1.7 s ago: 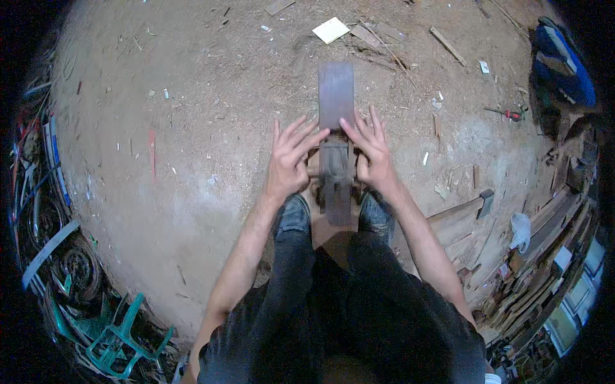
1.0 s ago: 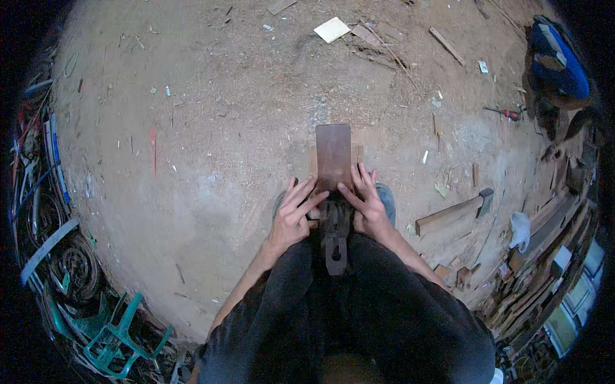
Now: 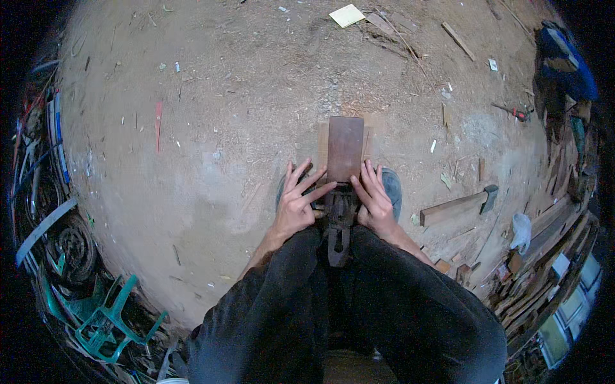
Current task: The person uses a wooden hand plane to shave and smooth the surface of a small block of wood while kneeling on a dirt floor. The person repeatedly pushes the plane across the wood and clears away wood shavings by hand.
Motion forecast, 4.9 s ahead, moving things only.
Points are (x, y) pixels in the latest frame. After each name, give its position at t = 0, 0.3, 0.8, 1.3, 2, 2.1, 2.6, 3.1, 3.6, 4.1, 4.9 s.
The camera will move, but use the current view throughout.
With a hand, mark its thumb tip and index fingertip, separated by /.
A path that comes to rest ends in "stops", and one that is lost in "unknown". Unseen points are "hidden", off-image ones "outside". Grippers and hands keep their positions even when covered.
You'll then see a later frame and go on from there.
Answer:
wooden hand plane: (342, 190) (344, 188) (343, 115) (339, 186) (339, 175) (336, 177) (336, 127) (335, 166) (334, 183) (338, 159) (344, 175)
left hand: (305, 199)/(334, 185) (308, 193)/(337, 182) (302, 123)/(336, 110) (306, 196)/(327, 191) (305, 192)/(329, 182) (302, 193)/(327, 184) (303, 142)/(326, 136) (304, 180)/(327, 175) (305, 196)/(328, 192) (306, 173)/(331, 168) (330, 188)/(329, 154)
right hand: (364, 197)/(351, 175) (367, 199)/(354, 175) (374, 113)/(356, 77) (360, 192)/(349, 161) (362, 185)/(351, 150) (360, 192)/(349, 156) (365, 140)/(352, 102) (368, 174)/(352, 148) (365, 191)/(344, 168) (360, 169)/(353, 143) (355, 188)/(355, 159)

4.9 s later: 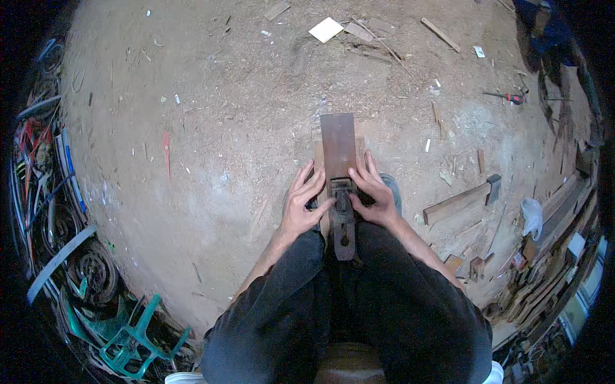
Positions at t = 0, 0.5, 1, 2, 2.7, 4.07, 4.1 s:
wooden hand plane: (341, 185) (339, 165) (332, 128) (336, 193) (332, 134) (351, 190) (349, 189)
left hand: (331, 199)/(325, 168) (333, 180)/(320, 139) (323, 142)/(312, 104) (330, 209)/(322, 175) (321, 151)/(316, 117) (338, 205)/(336, 177) (338, 205)/(335, 175)
right hand: (354, 196)/(349, 170) (351, 175)/(349, 148) (345, 139)/(342, 106) (350, 205)/(345, 178) (344, 145)/(341, 112) (359, 200)/(359, 173) (359, 200)/(359, 172)

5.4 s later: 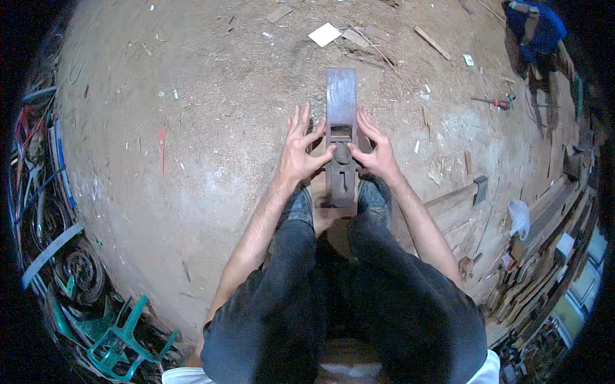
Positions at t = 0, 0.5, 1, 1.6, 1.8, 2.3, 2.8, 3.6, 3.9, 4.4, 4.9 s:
wooden hand plane: (341, 137) (339, 173) (334, 171) (336, 168) (326, 167) (321, 135) (324, 181) (326, 140) (326, 159) (314, 157) (316, 183)
left hand: (331, 150)/(326, 122) (331, 185)/(327, 160) (322, 181)/(320, 160) (317, 186)/(310, 192) (307, 185)/(299, 192) (297, 153)/(290, 161) (305, 192)/(297, 200) (302, 154)/(295, 165) (306, 177)/(299, 184) (298, 174)/(292, 187) (301, 197)/(293, 210)
right hand: (350, 146)/(356, 111) (348, 182)/(355, 146) (350, 178)/(357, 149) (358, 184)/(359, 191) (347, 182)/(351, 189) (344, 141)/(349, 155) (346, 197)/(352, 202) (351, 155)/(356, 166) (347, 177)/(353, 186) (338, 174)/(342, 182) (341, 197)/(351, 205)

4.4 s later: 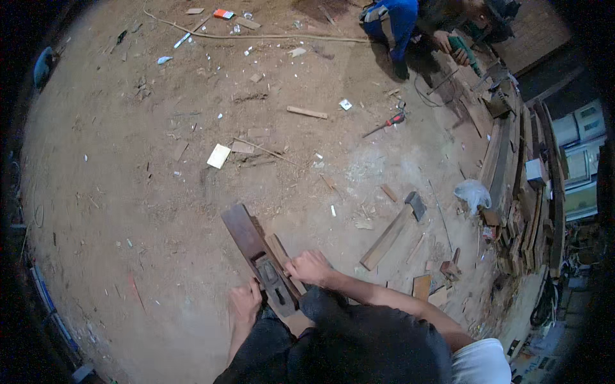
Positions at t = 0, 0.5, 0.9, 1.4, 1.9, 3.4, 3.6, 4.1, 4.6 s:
wooden hand plane: (260, 259) (273, 279) (268, 243) (283, 274) (274, 249) (286, 244) (288, 255) (284, 255) (284, 253)
left hand: (252, 278)/(254, 290) (266, 295)/(266, 308) (253, 264)/(254, 275) (269, 289)/(270, 300) (260, 269)/(260, 284) (265, 260)/(263, 271) (270, 273)/(267, 285) stops
right hand: (286, 265)/(295, 269) (298, 281)/(311, 283) (291, 252)/(301, 255) (307, 275)/(317, 280) (300, 250)/(313, 257) (308, 247)/(316, 251) (310, 258)/(322, 265) stops

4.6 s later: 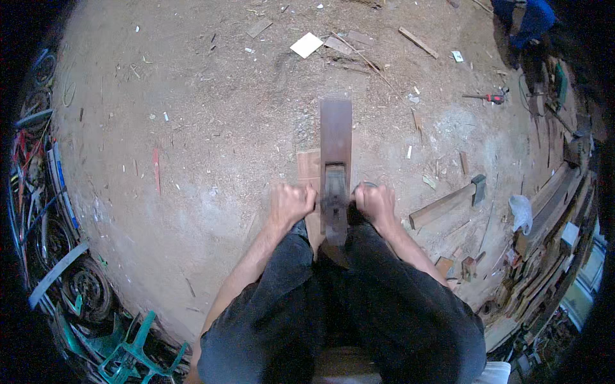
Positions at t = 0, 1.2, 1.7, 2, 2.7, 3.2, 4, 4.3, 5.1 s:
wooden hand plane: (335, 172) (339, 169) (333, 142) (335, 166) (301, 196) stops
left hand: (309, 185)/(298, 201) (313, 180)/(304, 193) (307, 157)/(298, 172) (311, 179)/(303, 194) (291, 215)/(289, 230) stops
right hand: (357, 185)/(364, 199) (363, 182)/(369, 195) (356, 160)/(362, 168) (360, 178)/(363, 186) (332, 199)/(343, 208) (347, 177)/(335, 154) (343, 163)/(350, 142) (335, 161)/(341, 143) (351, 198)/(345, 192)

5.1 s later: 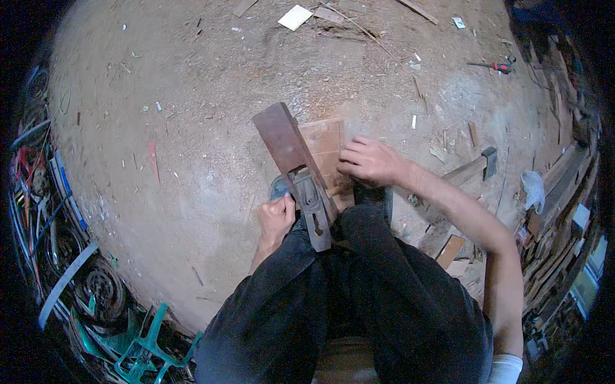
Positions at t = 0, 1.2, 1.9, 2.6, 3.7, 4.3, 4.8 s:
wooden hand plane: (297, 175) (309, 135) (319, 151) (314, 127) (326, 170) (331, 169) (324, 167)
left hand: (288, 193)/(286, 209) (284, 149)/(283, 165) (293, 164)/(290, 179) (283, 150)/(270, 111) (310, 189)/(320, 166) (312, 185)/(321, 173) (306, 192)/(316, 180)
right hand: (352, 174)/(345, 168) (338, 136)/(349, 147) (348, 158)/(357, 170) (357, 122)/(366, 87) (347, 191)/(329, 164) (351, 187)/(334, 171) (349, 193)/(331, 176)

